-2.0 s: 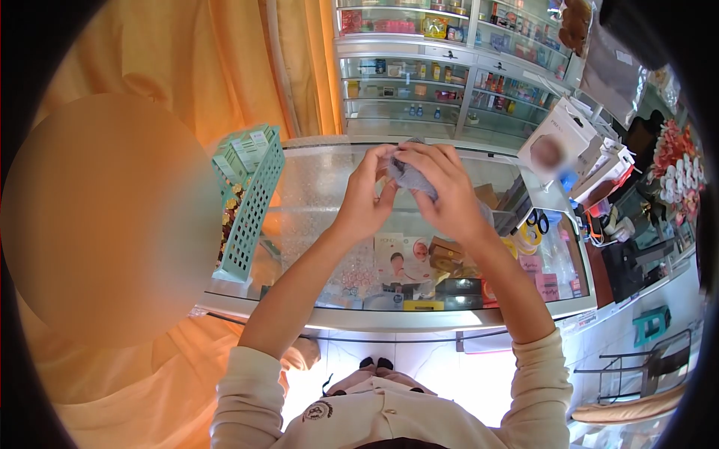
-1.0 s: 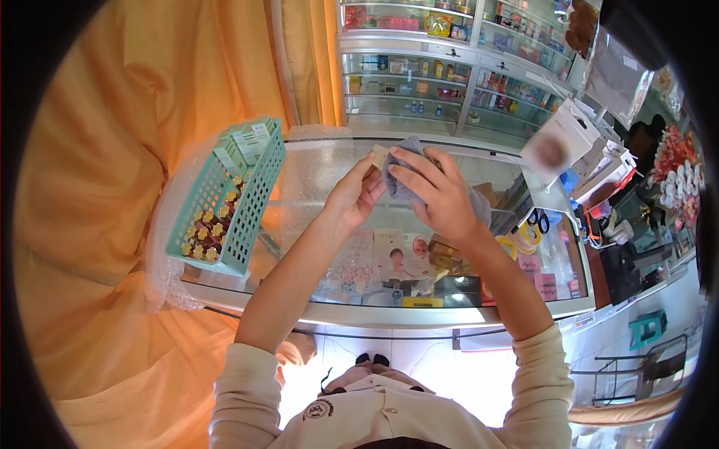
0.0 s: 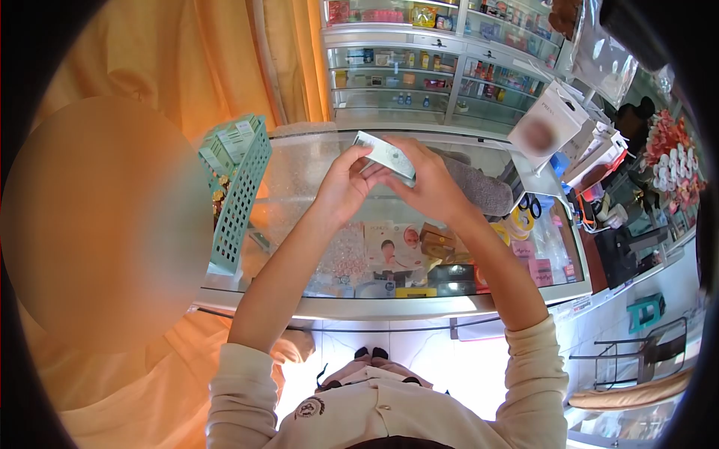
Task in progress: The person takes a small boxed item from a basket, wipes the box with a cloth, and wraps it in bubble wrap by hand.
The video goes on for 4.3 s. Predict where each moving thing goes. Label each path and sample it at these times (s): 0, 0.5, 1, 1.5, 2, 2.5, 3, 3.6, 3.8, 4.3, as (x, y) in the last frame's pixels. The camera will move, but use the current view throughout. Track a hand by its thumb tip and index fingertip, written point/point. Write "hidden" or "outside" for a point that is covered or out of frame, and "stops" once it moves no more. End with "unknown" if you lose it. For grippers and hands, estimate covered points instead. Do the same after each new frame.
small white and green box: (384, 155) (343, 186) (348, 182) (349, 181) (335, 215) (334, 239) stops
clear bubble wrap sheet: (318, 204) (318, 204) (318, 213) (319, 208) (335, 216) (325, 208) stops
left hand: (365, 144)/(371, 143) (290, 120)/(297, 117) (340, 186)/(327, 156) (314, 182)/(308, 154) (308, 202)/(309, 179) (311, 203)/(308, 185) (332, 243)/(332, 213) (331, 252)/(327, 231) stops
right hand: (390, 171)/(389, 141) (344, 206)/(347, 179) (349, 203)/(354, 181) (349, 198)/(352, 185) (342, 228)/(339, 202) (348, 250)/(329, 224) (356, 250)/(343, 227) (361, 273)/(356, 258) (362, 275)/(364, 266) (366, 271)/(366, 263)

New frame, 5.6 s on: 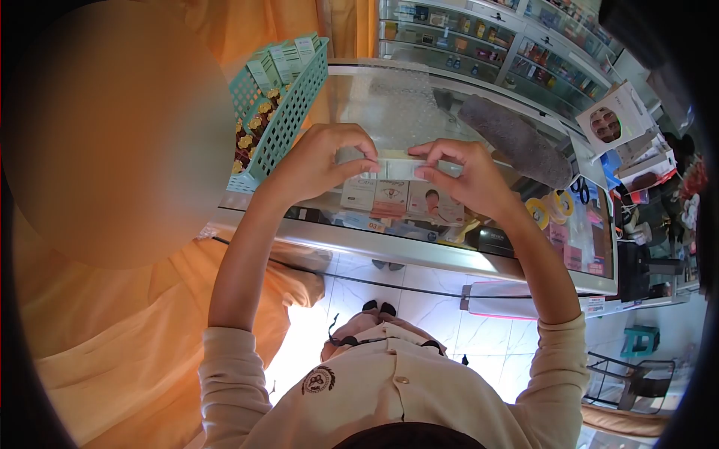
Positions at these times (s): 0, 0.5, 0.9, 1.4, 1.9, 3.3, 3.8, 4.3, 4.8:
small white and green box: (395, 166) (396, 160) (398, 159) (399, 158) (399, 160) (404, 147) (407, 163) (409, 167) (406, 160)
left hand: (371, 171)/(368, 161) (377, 151)/(373, 145) (376, 150)/(373, 144) (381, 160)/(378, 139) (373, 175)/(373, 145) (393, 164)/(386, 136) (402, 103)/(399, 129) (396, 109)/(401, 132) (393, 104)/(398, 132)
right hand: (418, 177)/(429, 172) (421, 154)/(430, 148) (425, 154)/(430, 144) (419, 179)/(429, 165) (426, 180)/(424, 156) (417, 165)/(410, 139) (419, 181)/(407, 156) (422, 185)/(405, 159) (415, 164)/(401, 151)

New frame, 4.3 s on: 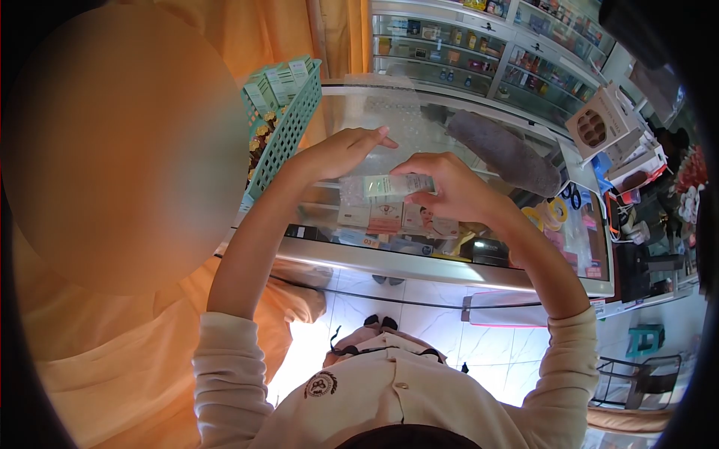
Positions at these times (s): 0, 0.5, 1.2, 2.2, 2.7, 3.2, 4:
small white and green box: (399, 184) (397, 178) (391, 166) (394, 165) (392, 152) (393, 159) (402, 171)
clear bubble wrap sheet: (388, 148) (389, 144) (387, 132) (387, 135) (385, 130) (388, 136) (395, 142)
left hand: (385, 129)/(391, 150) (382, 125)/(389, 150) (379, 186)/(379, 158) (358, 108)/(372, 129) (357, 107)/(372, 128) (352, 104)/(368, 119) (382, 144)/(381, 136)
right hand: (412, 201)/(395, 177) (406, 181)/(392, 169) (402, 182)/(392, 162) (397, 168)/(396, 156) (393, 152)/(392, 146) (403, 175)/(395, 154) (408, 181)/(401, 161)

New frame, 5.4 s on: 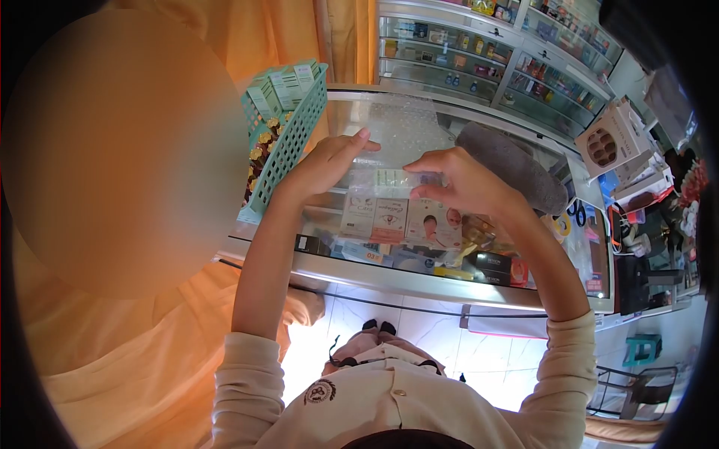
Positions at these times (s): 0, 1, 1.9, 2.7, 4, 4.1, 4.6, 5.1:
left hand: (364, 129)/(372, 151) (389, 161)/(379, 165) (358, 117)/(378, 140) (359, 117)/(378, 140) (362, 115)/(389, 134) (382, 133)/(392, 134) (384, 190)/(390, 165) (377, 142)/(381, 141)
right hand: (417, 197)/(412, 176) (409, 180)/(407, 164) (414, 203)/(410, 182) (407, 171)/(405, 165) (415, 177)/(406, 165) (415, 172)/(406, 163) (420, 190)/(419, 166) (423, 191)/(423, 161)

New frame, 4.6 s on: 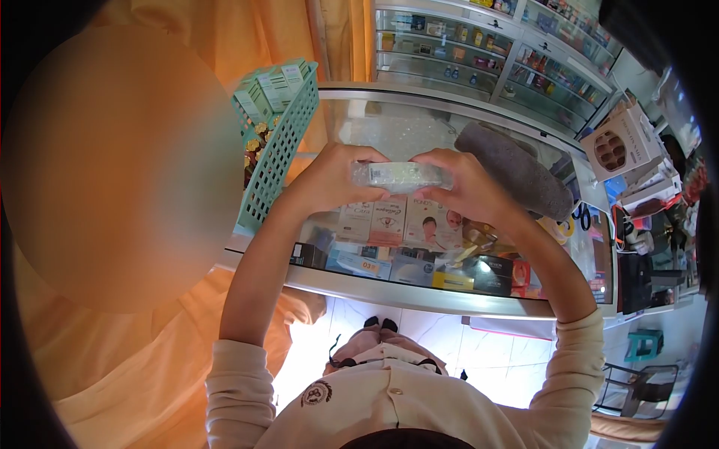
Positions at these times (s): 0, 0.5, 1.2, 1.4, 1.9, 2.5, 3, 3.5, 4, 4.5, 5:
small white and green box: (402, 176) (405, 181) (407, 202) (408, 196) (405, 182) (404, 196) (404, 189) (403, 181) (403, 178) (404, 197) (401, 194)
clear bubble wrap sheet: (402, 166) (400, 169) (403, 187) (403, 186) (403, 176) (402, 189) (400, 184) (401, 178) (402, 176) (401, 195) (399, 193)
left hand: (379, 198)/(385, 170) (370, 147)/(375, 144) (363, 137)/(383, 155) (383, 160)/(388, 157) (388, 191)/(384, 178) (365, 137)/(377, 153) (363, 134)/(375, 159) (362, 133)/(374, 158) (351, 125)/(378, 154) (384, 198)/(384, 176) (387, 199)/(381, 183)
right hand: (417, 198)/(416, 171) (420, 199)/(420, 166) (427, 219)/(428, 191) (429, 208)/(424, 182) (421, 196)/(419, 172) (423, 214)/(420, 186) (421, 197)/(417, 175) (419, 183)/(415, 169) (420, 193)/(413, 172) (419, 215)/(410, 188) (421, 212)/(414, 189)

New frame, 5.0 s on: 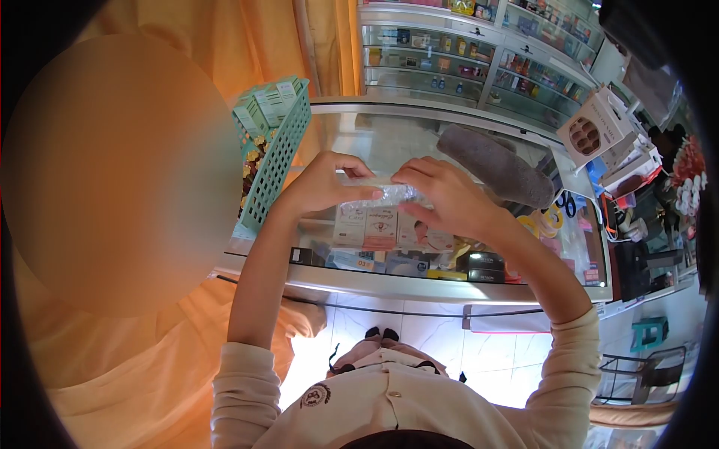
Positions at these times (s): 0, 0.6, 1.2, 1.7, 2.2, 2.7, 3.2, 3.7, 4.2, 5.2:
small white and green box: (389, 193) (389, 185) (385, 177) (391, 157) (414, 128) (421, 127) (409, 138) (403, 144) stops
clear bubble wrap sheet: (386, 192) (386, 185) (385, 177) (391, 157) (410, 128) (411, 126) (405, 138) stops
left hand: (376, 198)/(371, 185) (358, 149)/(370, 165) (352, 140)/(368, 159) (320, 118)/(341, 130) (385, 104)/(392, 130) (384, 109)/(384, 131) (381, 123)/(388, 136) (378, 130)/(378, 126) (387, 130)/(390, 138) (408, 133)/(396, 127)
right hand: (408, 208)/(400, 187) (412, 200)/(398, 175) (408, 187)/(398, 169) (406, 175)/(403, 160) (422, 139)/(418, 137) (429, 137)/(431, 130) (422, 148)/(412, 143) (415, 157)/(407, 149) (419, 153)/(411, 149) (411, 163)/(408, 147)

